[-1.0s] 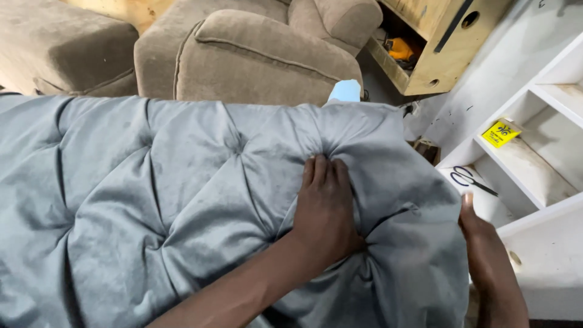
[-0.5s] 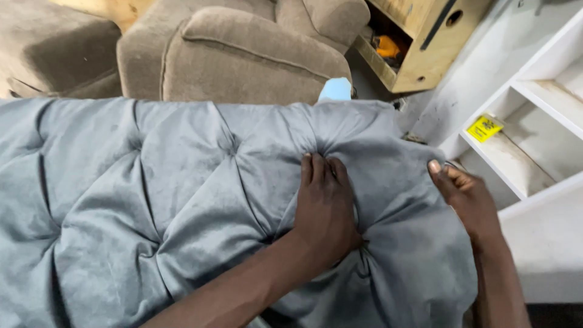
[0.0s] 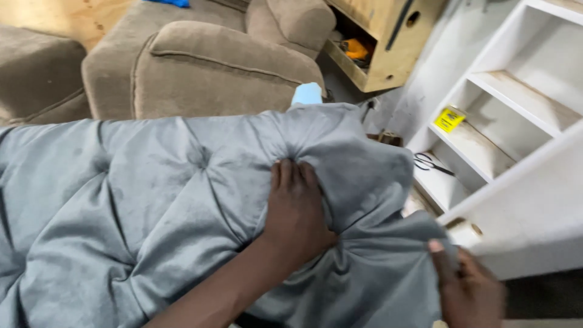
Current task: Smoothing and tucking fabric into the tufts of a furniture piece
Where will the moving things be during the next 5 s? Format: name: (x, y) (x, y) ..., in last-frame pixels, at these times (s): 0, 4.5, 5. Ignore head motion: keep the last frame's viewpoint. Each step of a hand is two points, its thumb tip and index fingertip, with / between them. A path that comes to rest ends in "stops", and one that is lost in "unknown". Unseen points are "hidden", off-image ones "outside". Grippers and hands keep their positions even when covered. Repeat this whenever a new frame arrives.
grey velvet upholstery fabric: (164, 244) (130, 262) (114, 266)
right hand: (424, 249)/(424, 269) (347, 225)/(342, 217) (338, 225)/(333, 218)

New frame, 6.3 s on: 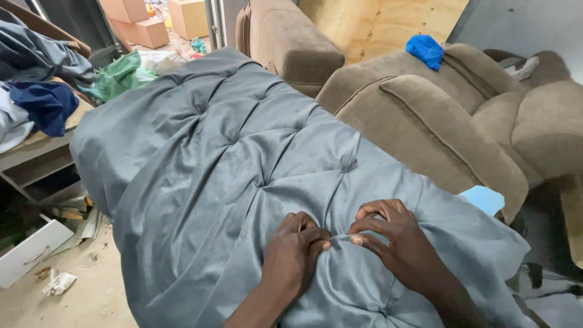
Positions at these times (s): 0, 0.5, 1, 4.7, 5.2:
grey velvet upholstery fabric: (251, 187) (253, 187) (247, 182) (228, 191) (227, 194)
left hand: (330, 240)/(329, 239) (326, 266)/(318, 253) (320, 252)/(322, 248) unknown

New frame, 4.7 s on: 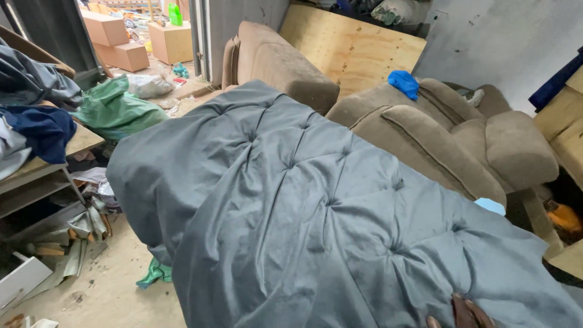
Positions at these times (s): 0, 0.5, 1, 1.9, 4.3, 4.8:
grey velvet upholstery fabric: (305, 210) (305, 212) (301, 214) (306, 208) (322, 216) (314, 209)

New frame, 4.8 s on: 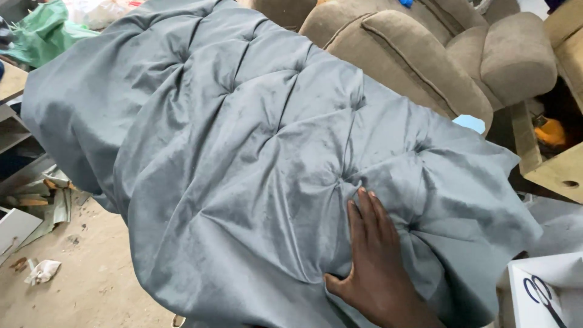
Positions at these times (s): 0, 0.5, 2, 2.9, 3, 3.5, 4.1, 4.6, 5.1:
grey velvet upholstery fabric: (255, 153) (259, 154) (273, 159) (267, 154) (266, 152) (261, 151) (267, 149) (285, 125) (307, 123)
right hand: (326, 279)/(349, 205) (333, 268)/(352, 208) (406, 246)/(398, 240) (410, 253)/(403, 224) (409, 254)/(405, 224) (343, 295)/(339, 285) outside/(331, 324) (309, 291)/(316, 283) (292, 284)/(302, 283)

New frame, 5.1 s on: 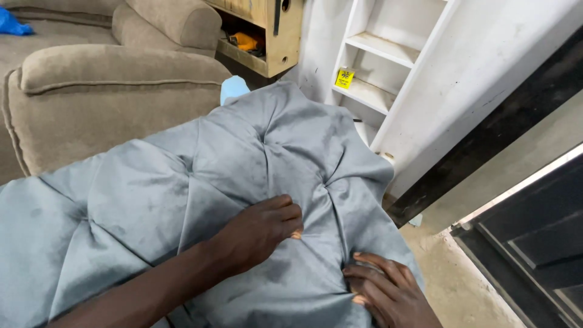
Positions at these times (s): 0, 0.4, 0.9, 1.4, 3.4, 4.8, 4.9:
grey velvet upholstery fabric: (182, 223) (181, 223) (173, 235) (178, 233) (171, 325) (167, 307) (167, 304)
left hand: (295, 232)/(292, 240) (293, 240)/(288, 235) (287, 242)/(289, 226) (280, 231)/(282, 233) (331, 276)/(288, 219) (306, 165)/(277, 148) (299, 160)/(269, 153)
right hand: (353, 297)/(347, 286) (352, 299)/(354, 294) (346, 292)/(339, 285) (352, 291)/(341, 279) (384, 209)/(372, 202) (324, 198)/(307, 169) (328, 191)/(311, 165)

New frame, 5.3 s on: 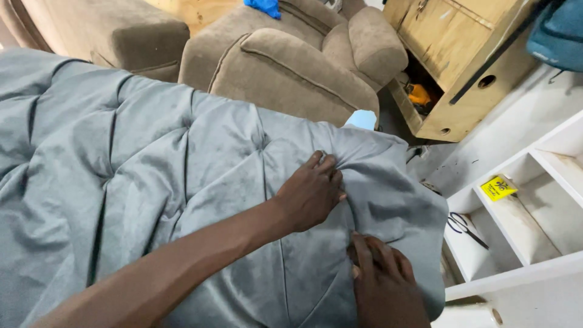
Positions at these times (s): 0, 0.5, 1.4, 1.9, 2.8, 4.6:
grey velvet upholstery fabric: (178, 205) (174, 220) (138, 236) (166, 224) (171, 228) hidden
left hand: (347, 199)/(334, 192) (353, 179)/(350, 177) (247, 322)/(255, 319) (246, 280)/(243, 286) (236, 308)/(237, 316) unknown
right hand: (355, 275)/(356, 234) (352, 284)/(352, 249) (263, 257)/(250, 252) (260, 255)/(267, 247) (293, 230)/(280, 227) unknown

